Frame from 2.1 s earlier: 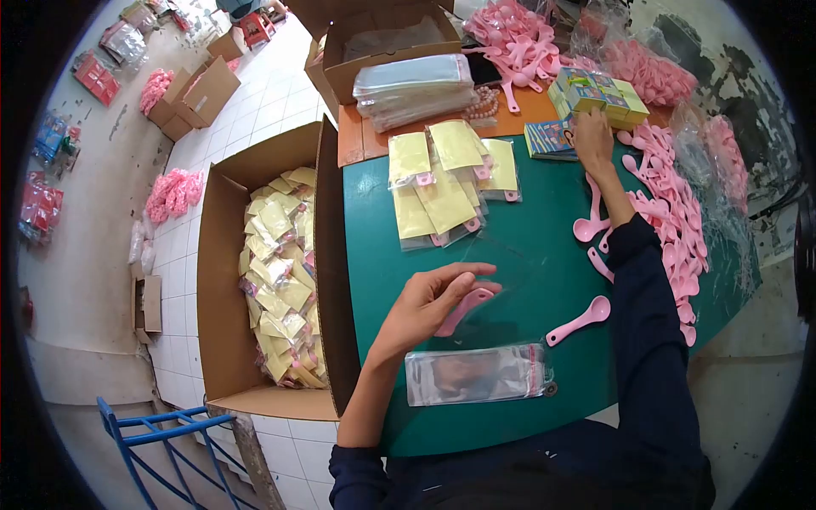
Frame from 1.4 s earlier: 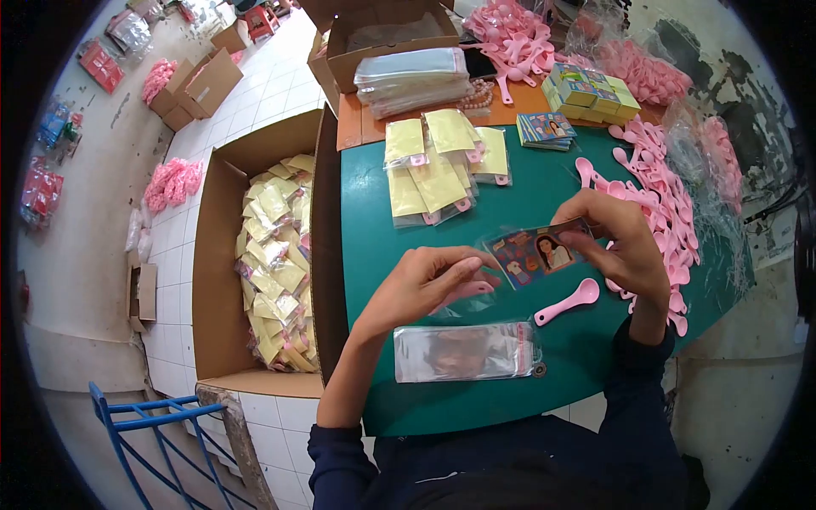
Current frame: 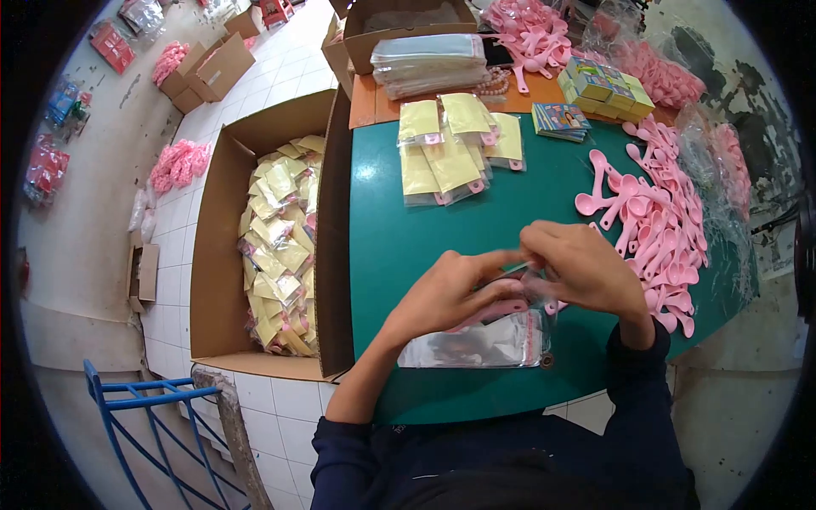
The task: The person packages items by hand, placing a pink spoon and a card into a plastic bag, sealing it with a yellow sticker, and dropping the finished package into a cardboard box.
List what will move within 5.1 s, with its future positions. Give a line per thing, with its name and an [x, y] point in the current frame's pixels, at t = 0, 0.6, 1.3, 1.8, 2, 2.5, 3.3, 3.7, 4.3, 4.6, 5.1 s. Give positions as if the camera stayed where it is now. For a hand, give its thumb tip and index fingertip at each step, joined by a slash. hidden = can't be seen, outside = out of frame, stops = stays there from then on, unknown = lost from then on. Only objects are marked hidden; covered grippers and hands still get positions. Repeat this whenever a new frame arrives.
clear plastic bag: [513, 296] [513, 259] [533, 294] [462, 278] [466, 274] [466, 274] [464, 282] [461, 284] [472, 297] [463, 289] [462, 290]
pink plastic spoon: [502, 307] [511, 274] [528, 297] hidden hidden hidden hidden hidden [486, 304] [484, 309] [491, 309]
picture card with yellow back: [520, 269] [509, 252] [523, 290] [462, 267] [466, 261] [466, 264] [464, 269] [461, 270] [466, 276] [461, 283] [462, 289]
left hand: [517, 286]/[519, 242] [480, 285]/[476, 198] [446, 310]/[422, 264] [464, 342]/[435, 292] [453, 348]/[436, 302] [449, 341]/[438, 299] [465, 335]/[473, 313] [465, 348]/[469, 319] [447, 334]/[448, 313] [447, 338]/[444, 326] [460, 332]/[452, 328]
right hand: [527, 280]/[532, 258] [549, 240]/[553, 231] [534, 288]/[523, 273] [483, 310]/[471, 276] [483, 310]/[471, 281] [471, 357]/[472, 340] [702, 206]/[703, 190] [507, 317]/[484, 302] [503, 318]/[502, 308] [503, 320]/[504, 312] [501, 298]/[503, 294]

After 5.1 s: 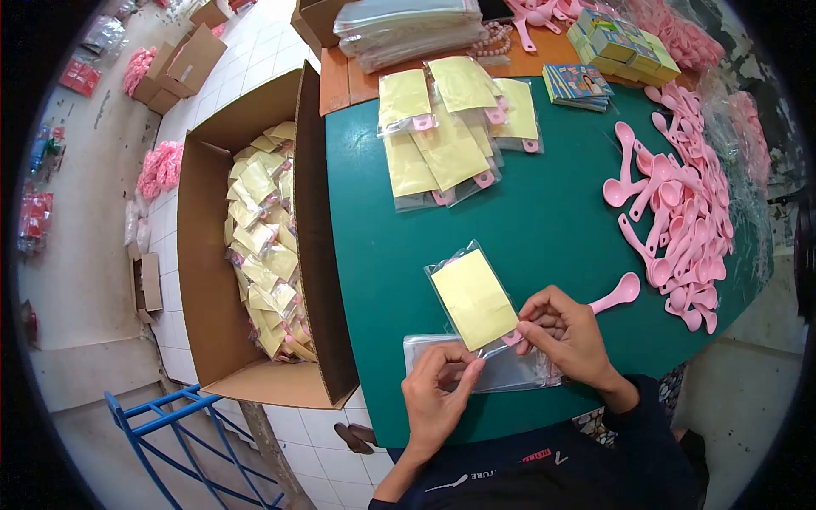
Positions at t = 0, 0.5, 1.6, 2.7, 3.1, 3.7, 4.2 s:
clear plastic bag: [473, 301] [470, 303] [447, 96] stops
picture card with yellow back: [473, 300] [470, 300] [447, 94] stops
clear plastic bag: hidden hidden [504, 365] [506, 311] [484, 334] [480, 313] [517, 364]
pink plastic spoon: [609, 298] [609, 298] [599, 347] [554, 296] [499, 328] [479, 329] [503, 363]
picture card with yellow back: hidden hidden hidden hidden hidden [579, 272] [553, 355]
left hand: [474, 362]/[465, 357] [474, 362]/[457, 332] [509, 349]/[508, 336] [513, 312]/[527, 293] [455, 326]/[495, 311] [473, 286]/[492, 291] [521, 347]/[533, 325]
right hand: [521, 327]/[523, 319] [519, 328]/[506, 296] [609, 346]/[618, 320] [598, 295]/[621, 278] [590, 65]/[593, 65] [630, 261]/[632, 230] [584, 350]/[593, 329]

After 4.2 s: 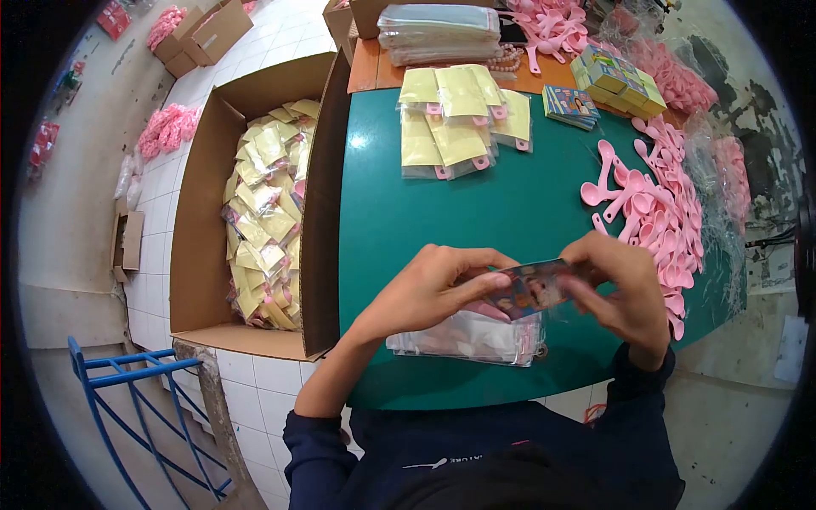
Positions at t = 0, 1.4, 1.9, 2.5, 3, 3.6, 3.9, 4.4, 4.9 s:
clear plastic bag: [500, 297] [511, 291] [453, 283] [447, 291] [449, 294] [463, 307] [459, 301] [458, 295] [469, 117]
pink plastic spoon: [485, 310] [493, 292] [468, 307] [468, 312] [474, 306] [484, 321] [481, 328] [484, 326] [503, 148]
picture card with yellow back: [533, 287] [499, 280] [452, 262] [446, 273] [444, 270] [458, 288] [458, 292] [457, 290] [470, 114]
left hand: [505, 280]/[514, 270] [436, 297]/[400, 238] [432, 359]/[417, 308] [436, 339]/[423, 294] [441, 336]/[459, 330] [446, 351]/[443, 344] [448, 348]/[441, 341] [444, 337]/[440, 323] [481, 211]/[463, 157]
right hand: [559, 285]/[567, 264] [536, 316]/[537, 291] [455, 373]/[456, 354] [471, 383]/[466, 370] [597, 264]/[608, 227] [494, 342]/[497, 330] [489, 331]/[490, 326] [491, 319]/[490, 302] [582, 197]/[587, 160]

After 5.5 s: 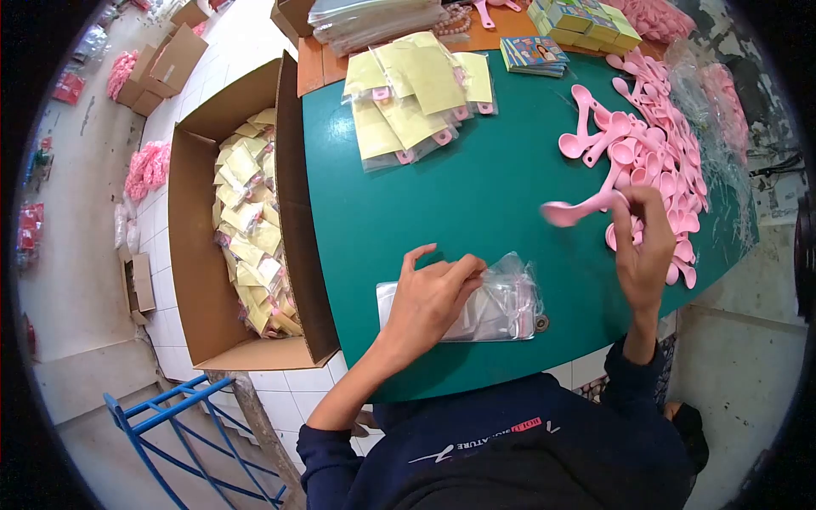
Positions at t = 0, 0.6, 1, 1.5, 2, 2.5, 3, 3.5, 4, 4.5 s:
clear plastic bag: [485, 293] [480, 315] [459, 307] [449, 284] [462, 289] [428, 261] [454, 244] [454, 262] [483, 278] [473, 218]
pink plastic spoon: [585, 208] [557, 286] [571, 241] [525, 235] [494, 251] [427, 288] [449, 266] [445, 282] [479, 291] [464, 240]
picture card with yellow back: hidden hidden hidden hidden hidden hidden [507, 96] [525, 215] [489, 262] [488, 208]
left hand: [478, 283]/[476, 272] [467, 309]/[480, 295] [469, 297]/[462, 251] [466, 274]/[463, 230] [481, 263]/[490, 231] [427, 237]/[471, 238] [449, 214]/[475, 216] [454, 226]/[481, 239] [486, 264]/[467, 192] [430, 245]/[421, 191]
right hand: [618, 203]/[623, 194] [589, 276]/[598, 278] [622, 235]/[621, 234] [580, 211]/[579, 213] [522, 227]/[535, 190] [532, 30]/[550, 36] [537, 81]/[529, 64] [557, 199]/[543, 180] [515, 278]/[499, 252] [521, 208]/[547, 194]

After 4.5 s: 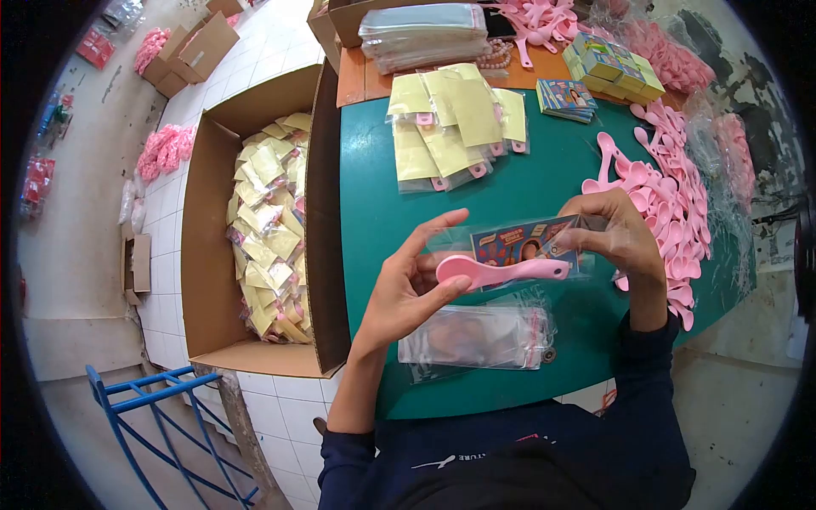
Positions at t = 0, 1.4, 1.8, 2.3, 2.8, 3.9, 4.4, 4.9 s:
clear plastic bag: [510, 252] [461, 256] [458, 261] [471, 281] [477, 286] [476, 294] [482, 285] [515, 138]
pink plastic spoon: [501, 272] [475, 278] [482, 289] [492, 303] [496, 305] [503, 329] [512, 321] [524, 174]
picture card with yellow back: [524, 245] [465, 236] [460, 246] [469, 263] [474, 265] [475, 289] [481, 281] [515, 136]
pink plastic spoon: [606, 158] [606, 158] [606, 158] [606, 158] [606, 158] [606, 158] [606, 158] [593, 179]
pink plastic spoon: [603, 189] [603, 189] [603, 189] [603, 189] [603, 189] [603, 189] [603, 189] [590, 224]
left hand: [470, 273]/[464, 221] [409, 349]/[398, 313] [407, 338]/[395, 299] [457, 326]/[457, 288] [466, 343]/[482, 322] [464, 336]/[453, 324] [467, 326]/[459, 280] [505, 321]/[507, 298]
right hand: [552, 247]/[576, 237] [437, 324]/[443, 312] [444, 337]/[447, 327] [529, 364]/[537, 349] [589, 284]/[592, 265] [514, 320]/[521, 317] [523, 310]/[513, 275] [603, 228]/[594, 209]

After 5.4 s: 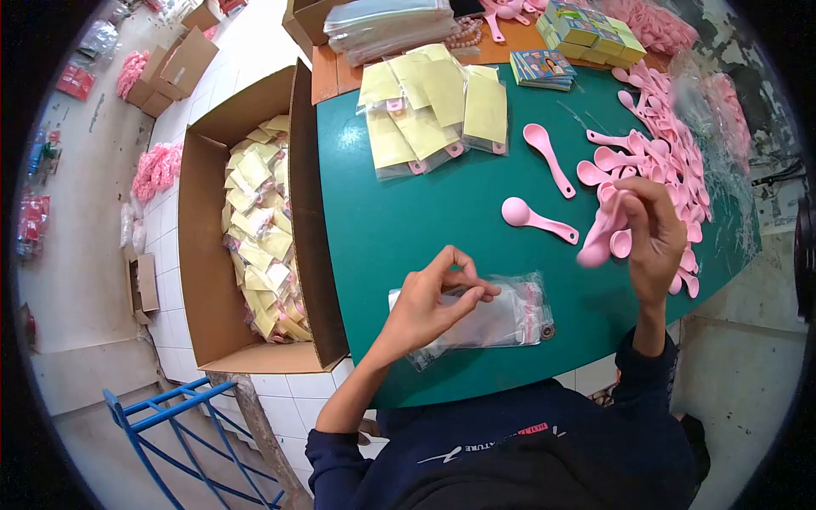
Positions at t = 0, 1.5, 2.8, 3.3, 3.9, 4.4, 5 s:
clear plastic bag: [469, 316] [475, 299] [453, 255] [476, 295] [497, 289] [482, 248] [441, 284]
pink plastic spoon: [603, 229] [507, 288] [448, 275] [471, 297] [493, 285] [473, 271] [465, 305]
picture card with yellow back: hidden hidden [526, 205] [519, 263] [498, 266] [484, 239] [436, 267]
left hand: [482, 292]/[471, 275] [487, 281]/[490, 241] [436, 224]/[467, 233] [479, 260]/[482, 262] [504, 272]/[481, 201] [442, 282]/[434, 207] [439, 345]/[410, 295]
right hand: [627, 195]/[618, 185] [532, 276]/[514, 239] [567, 193]/[565, 169] [551, 256]/[551, 232] [509, 278]/[501, 251] [519, 238]/[524, 226] [490, 355]/[477, 329]

